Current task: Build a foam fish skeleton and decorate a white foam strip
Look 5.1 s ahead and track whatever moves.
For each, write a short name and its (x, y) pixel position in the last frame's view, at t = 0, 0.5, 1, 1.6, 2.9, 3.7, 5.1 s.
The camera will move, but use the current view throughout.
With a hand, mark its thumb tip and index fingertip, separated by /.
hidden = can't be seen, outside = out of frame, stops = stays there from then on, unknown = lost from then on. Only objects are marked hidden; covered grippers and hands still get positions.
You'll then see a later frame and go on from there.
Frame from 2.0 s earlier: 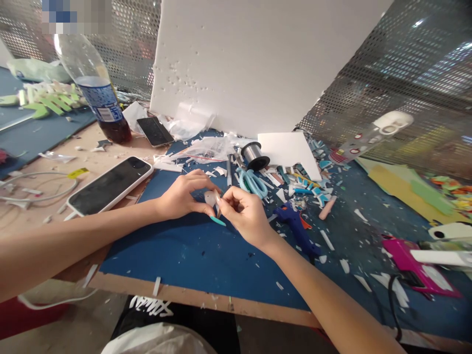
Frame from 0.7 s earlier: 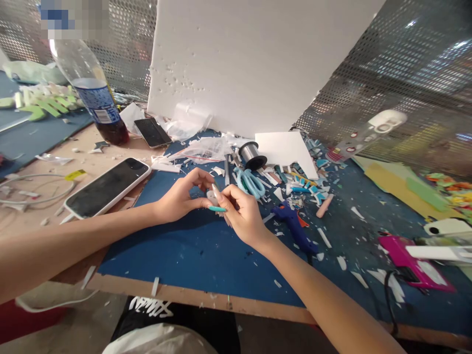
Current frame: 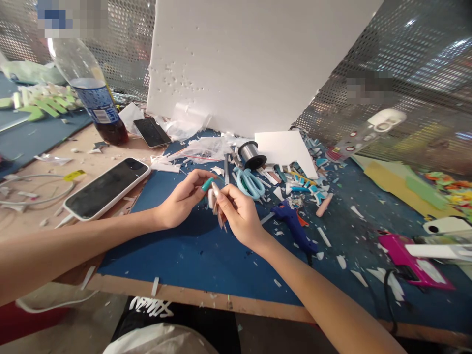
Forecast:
blue and white foam fish skeleton: (212, 199) (212, 199) (214, 198) (212, 199) (221, 202) (217, 208) (209, 202)
left hand: (211, 186)/(215, 180) (213, 186)/(215, 178) (212, 190)/(212, 180) (208, 189)/(210, 177) (206, 176)/(202, 166) (216, 190)/(220, 178) (211, 177)/(210, 174)
right hand: (216, 193)/(217, 206) (218, 191)/(218, 205) (206, 203)/(216, 199) (210, 202)/(214, 191) (220, 185)/(218, 186) (218, 189)/(214, 185) (212, 196)/(222, 185)

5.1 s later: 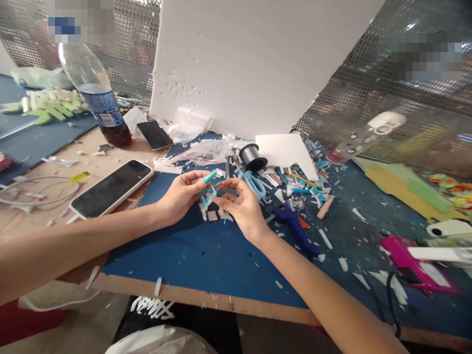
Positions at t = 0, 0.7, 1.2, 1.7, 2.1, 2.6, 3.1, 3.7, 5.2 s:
blue and white foam fish skeleton: (211, 204) (211, 204) (209, 212) (210, 213) (208, 211) (208, 212) (206, 211) stops
left hand: (213, 179)/(212, 176) (215, 184)/(208, 187) (222, 196)/(211, 201) (221, 203)/(215, 206) (220, 190)/(209, 196) (221, 196)/(207, 200) (218, 187)/(201, 196) (217, 190)/(207, 197) (220, 203)/(212, 219)
right hand: (214, 197)/(224, 187) (224, 189)/(226, 184) (220, 192)/(226, 184) (221, 188)/(227, 184) (235, 179)/(228, 189) (220, 189)/(224, 202) (225, 186)/(221, 202) (227, 184)/(227, 198) (243, 177)/(243, 178)

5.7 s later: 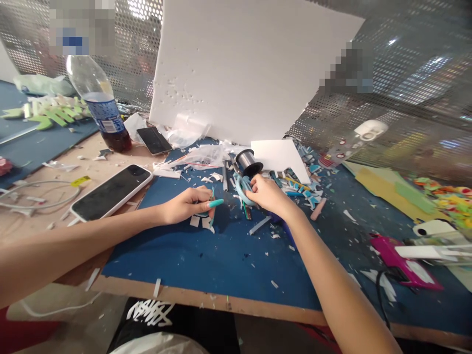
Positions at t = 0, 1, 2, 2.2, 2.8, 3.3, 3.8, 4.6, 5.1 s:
light blue handled scissors: (242, 185) (258, 182) (254, 206) (253, 207) (254, 208) (254, 209) (253, 209) (250, 184) (251, 185)
left hand: (218, 203)/(212, 219) (215, 192)/(207, 210) (215, 197)/(202, 216) (216, 199)/(200, 217) (215, 199)/(197, 218) (216, 200)/(197, 218) (215, 201)/(197, 219) (214, 200)/(207, 217) (213, 191)/(204, 209)
right hand: (246, 191)/(250, 187) (261, 202)/(253, 204) (265, 229)/(263, 220) (264, 230)/(262, 220) (263, 231)/(263, 221) (264, 230)/(264, 222) (263, 230)/(263, 223) (244, 190)/(256, 197) (248, 200)/(262, 196)

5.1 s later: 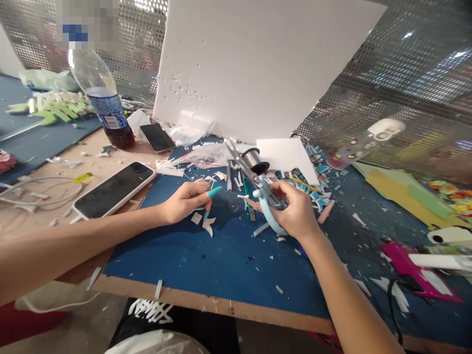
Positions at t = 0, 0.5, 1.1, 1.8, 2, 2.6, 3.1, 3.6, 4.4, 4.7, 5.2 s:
light blue handled scissors: (257, 187) (248, 197) (248, 199) (248, 200) (248, 201) (256, 202) stops
right hand: (254, 201)/(268, 197) (254, 205)/(265, 206) (253, 207)/(263, 208) (250, 209)/(262, 210) (248, 212)/(261, 211) (253, 217)/(263, 213) (251, 220)/(263, 216) (251, 219)/(263, 216) (252, 219)/(259, 214) stops

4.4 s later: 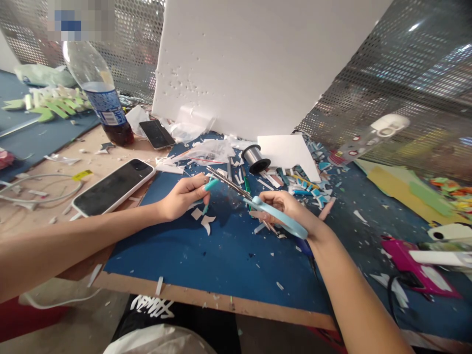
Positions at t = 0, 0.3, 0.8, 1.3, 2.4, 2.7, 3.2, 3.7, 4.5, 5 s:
light blue handled scissors: (255, 200) (254, 200) (254, 200) (254, 200) (254, 200) (254, 200) (254, 200) (254, 200) (255, 199) (261, 186)
right hand: (253, 216)/(260, 211) (252, 217)/(261, 212) (253, 218)/(259, 212) (253, 217)/(259, 212) (253, 216)/(261, 212) (253, 215)/(260, 213) (252, 218)/(261, 213) (252, 218)/(261, 213) (254, 215)/(264, 212) (252, 198)/(265, 198)

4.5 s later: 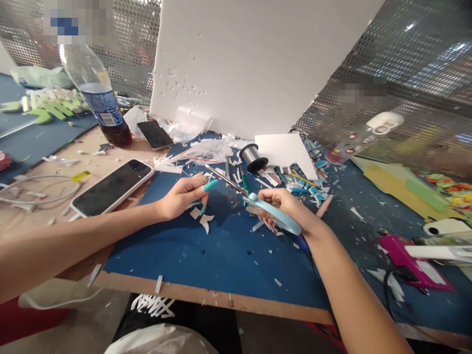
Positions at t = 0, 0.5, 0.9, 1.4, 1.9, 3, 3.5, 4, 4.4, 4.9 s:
light blue handled scissors: (252, 197) (258, 184) (253, 184) (238, 194) (238, 194) (238, 195) (240, 197) (253, 179) (245, 191) (251, 187)
left hand: (213, 187)/(204, 205) (213, 187)/(205, 205) (211, 189)/(206, 208) (209, 196)/(206, 212) (211, 197)/(206, 213) (211, 197)/(206, 213) (212, 198)/(207, 214) (214, 198)/(210, 213) (217, 196)/(213, 206) (218, 206)/(211, 211)
right hand: (251, 213)/(261, 210) (250, 196)/(263, 196) (243, 207)/(261, 194) (236, 208)/(252, 201) (237, 207)/(251, 200) (238, 206)/(251, 202) (237, 204)/(257, 206) (252, 187)/(265, 195) (250, 184)/(259, 189) (211, 196)/(223, 211)

